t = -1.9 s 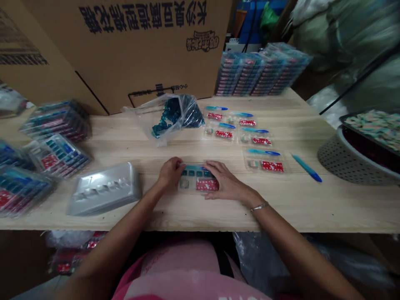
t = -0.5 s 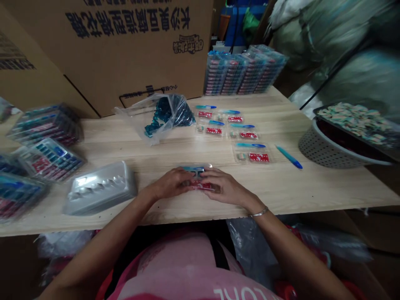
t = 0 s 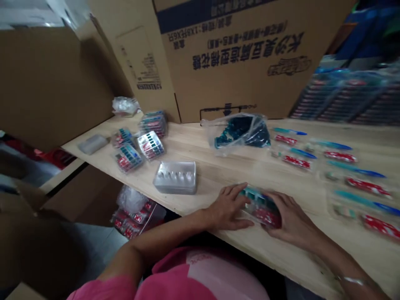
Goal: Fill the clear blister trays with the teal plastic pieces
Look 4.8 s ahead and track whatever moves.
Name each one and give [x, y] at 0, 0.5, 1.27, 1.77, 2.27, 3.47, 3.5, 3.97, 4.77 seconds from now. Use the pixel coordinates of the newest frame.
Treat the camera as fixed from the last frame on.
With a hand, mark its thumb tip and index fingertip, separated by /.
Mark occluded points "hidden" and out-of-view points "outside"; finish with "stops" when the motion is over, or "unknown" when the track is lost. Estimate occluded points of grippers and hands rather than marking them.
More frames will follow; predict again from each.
filled blister pack: [261, 207] [251, 195] [203, 167] [152, 140] stops
clear blister tray: hidden hidden hidden hidden hidden [179, 175] [179, 175] [177, 174] [259, 208]
right hand: [267, 221]/[262, 194] [251, 206]/[253, 184] [204, 183]/[215, 153] [214, 182]/[218, 166] [216, 193]/[212, 185] [224, 143]/[222, 145] [222, 142]/[221, 143] [220, 138]/[222, 139] [285, 196]/[286, 185]

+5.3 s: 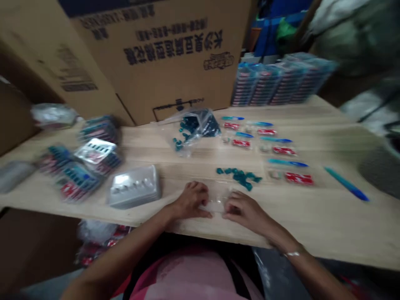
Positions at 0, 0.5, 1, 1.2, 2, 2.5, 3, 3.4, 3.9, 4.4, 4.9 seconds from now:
clear blister tray: [214, 200] [216, 196] [213, 196] [219, 197] [221, 200] [207, 197] stops
clear blister tray: [214, 200] [217, 196] [214, 196] [262, 211] stops
teal plastic piece: hidden hidden hidden hidden [245, 185] [220, 222] [220, 206] [220, 194] stops
teal plastic piece: hidden hidden hidden hidden hidden [223, 169] [220, 169] [217, 178] [215, 188] [211, 197] [213, 197]
left hand: [211, 220]/[204, 207] [208, 211]/[203, 205] [205, 214]/[207, 202] [205, 220]/[208, 205] [227, 203]/[227, 196] [220, 217]/[216, 217] [216, 173]/[221, 172] [217, 184]/[215, 176] [215, 191]/[214, 184] [210, 196]/[211, 194] [207, 198]/[204, 199]
right hand: [222, 214]/[229, 216] [225, 209]/[226, 213] [220, 211]/[222, 216] [243, 226]/[241, 225] [244, 189]/[240, 186] [223, 221]/[220, 216] [219, 203]/[218, 207] [220, 184]/[220, 181] [216, 192]/[218, 194] [209, 201]/[213, 199] [215, 192]/[215, 193]

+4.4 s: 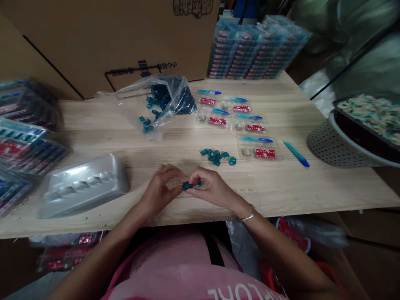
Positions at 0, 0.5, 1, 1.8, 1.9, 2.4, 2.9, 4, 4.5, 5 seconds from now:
teal plastic piece: hidden hidden hidden [181, 167] [177, 169] [169, 178] [161, 188] stops
teal plastic piece: hidden hidden hidden hidden hidden hidden [192, 172] [174, 201] [171, 196] [173, 203]
left hand: [186, 184]/[186, 181] [183, 184]/[180, 185] [171, 182]/[175, 176] [182, 172]/[179, 167] [182, 169]/[178, 166] [166, 188]/[167, 184] [174, 183]/[174, 174] [172, 206]/[175, 201] [167, 199]/[170, 197] [166, 210]/[173, 210]
right hand: [185, 190]/[189, 187] [191, 178]/[191, 179] [181, 185]/[177, 186] [181, 164]/[184, 163] [178, 168]/[179, 166] [171, 186]/[171, 192] [196, 169]/[192, 169] [172, 208]/[172, 209] [174, 201]/[168, 195] [178, 207]/[163, 199]

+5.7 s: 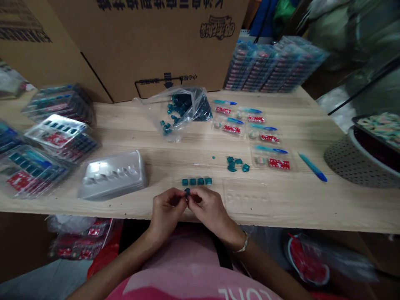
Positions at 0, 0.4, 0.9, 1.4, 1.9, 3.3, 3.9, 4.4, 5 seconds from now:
clear blister tray: [192, 185] [192, 185] [192, 185] [192, 185] [184, 183] [191, 161] stops
teal plastic piece: [187, 193] [186, 195] [184, 200] [178, 195] hidden [178, 161] stops
teal plastic piece: hidden hidden hidden hidden hidden [240, 176] [243, 187] [239, 191] [237, 195]
left hand: [186, 198]/[188, 198] [184, 198]/[184, 196] [181, 201]/[185, 195] [179, 196]/[174, 194] [177, 186]/[176, 182] [238, 179]/[234, 176] [247, 187]/[239, 181] [243, 198]/[237, 188] [244, 195]/[238, 191]
right hand: [191, 196]/[188, 200] [189, 200]/[190, 204] [189, 208]/[190, 211] [180, 196]/[182, 197] [206, 185]/[202, 184] [241, 177]/[239, 173] [244, 188]/[242, 183] [238, 194]/[239, 190] [236, 194]/[238, 191]

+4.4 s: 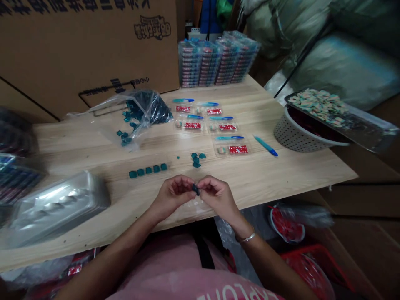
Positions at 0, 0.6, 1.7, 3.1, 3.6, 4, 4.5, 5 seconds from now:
teal plastic piece: [196, 189] [193, 194] [208, 197] stops
teal plastic piece: hidden hidden hidden [201, 199] [190, 197] [199, 197] [200, 192] [194, 200]
left hand: [198, 196]/[194, 187] [197, 194]/[194, 190] [195, 203]/[194, 198] [184, 202]/[186, 199] [191, 199]/[191, 197] [194, 200]/[194, 202] [193, 201]/[196, 197] [197, 204]/[196, 198]
right hand: [196, 192]/[197, 188] [194, 193]/[197, 190] [202, 167]/[199, 168] [201, 202]/[198, 198] [192, 198]/[187, 197] [202, 202]/[202, 205] [204, 194]/[203, 196] [197, 200]/[199, 202]

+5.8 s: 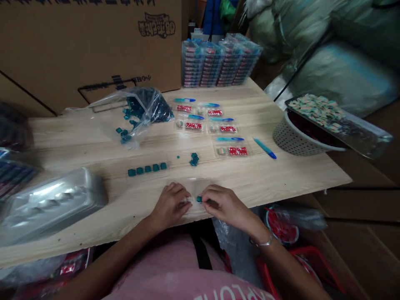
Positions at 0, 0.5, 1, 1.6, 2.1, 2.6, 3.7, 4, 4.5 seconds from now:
clear blister tray: [194, 197] [191, 197] [189, 198] [189, 198] [189, 198] [189, 198] [187, 193] stops
teal plastic piece: hidden hidden [194, 166] [186, 181] [188, 200] [187, 196] stops
teal plastic piece: hidden hidden hidden [198, 166] [198, 166] [198, 166] [178, 195] stops
teal plastic piece: hidden hidden [190, 156] [190, 156] [190, 156] [190, 156] [190, 156] [190, 156] [175, 180]
left hand: [190, 203]/[191, 199] [188, 204]/[189, 200] [188, 168]/[192, 169] [193, 185]/[186, 183] [189, 196]/[186, 206] [176, 199]/[181, 196] [173, 195]/[174, 192] [177, 201]/[181, 195] [169, 184]/[170, 182]
right hand: [203, 202]/[201, 207] [200, 203]/[200, 206] [198, 166]/[193, 163] [192, 185]/[193, 187] [191, 203]/[189, 200] [193, 191]/[192, 193] [181, 198]/[180, 201] [188, 174]/[183, 175] [178, 184]/[176, 182]

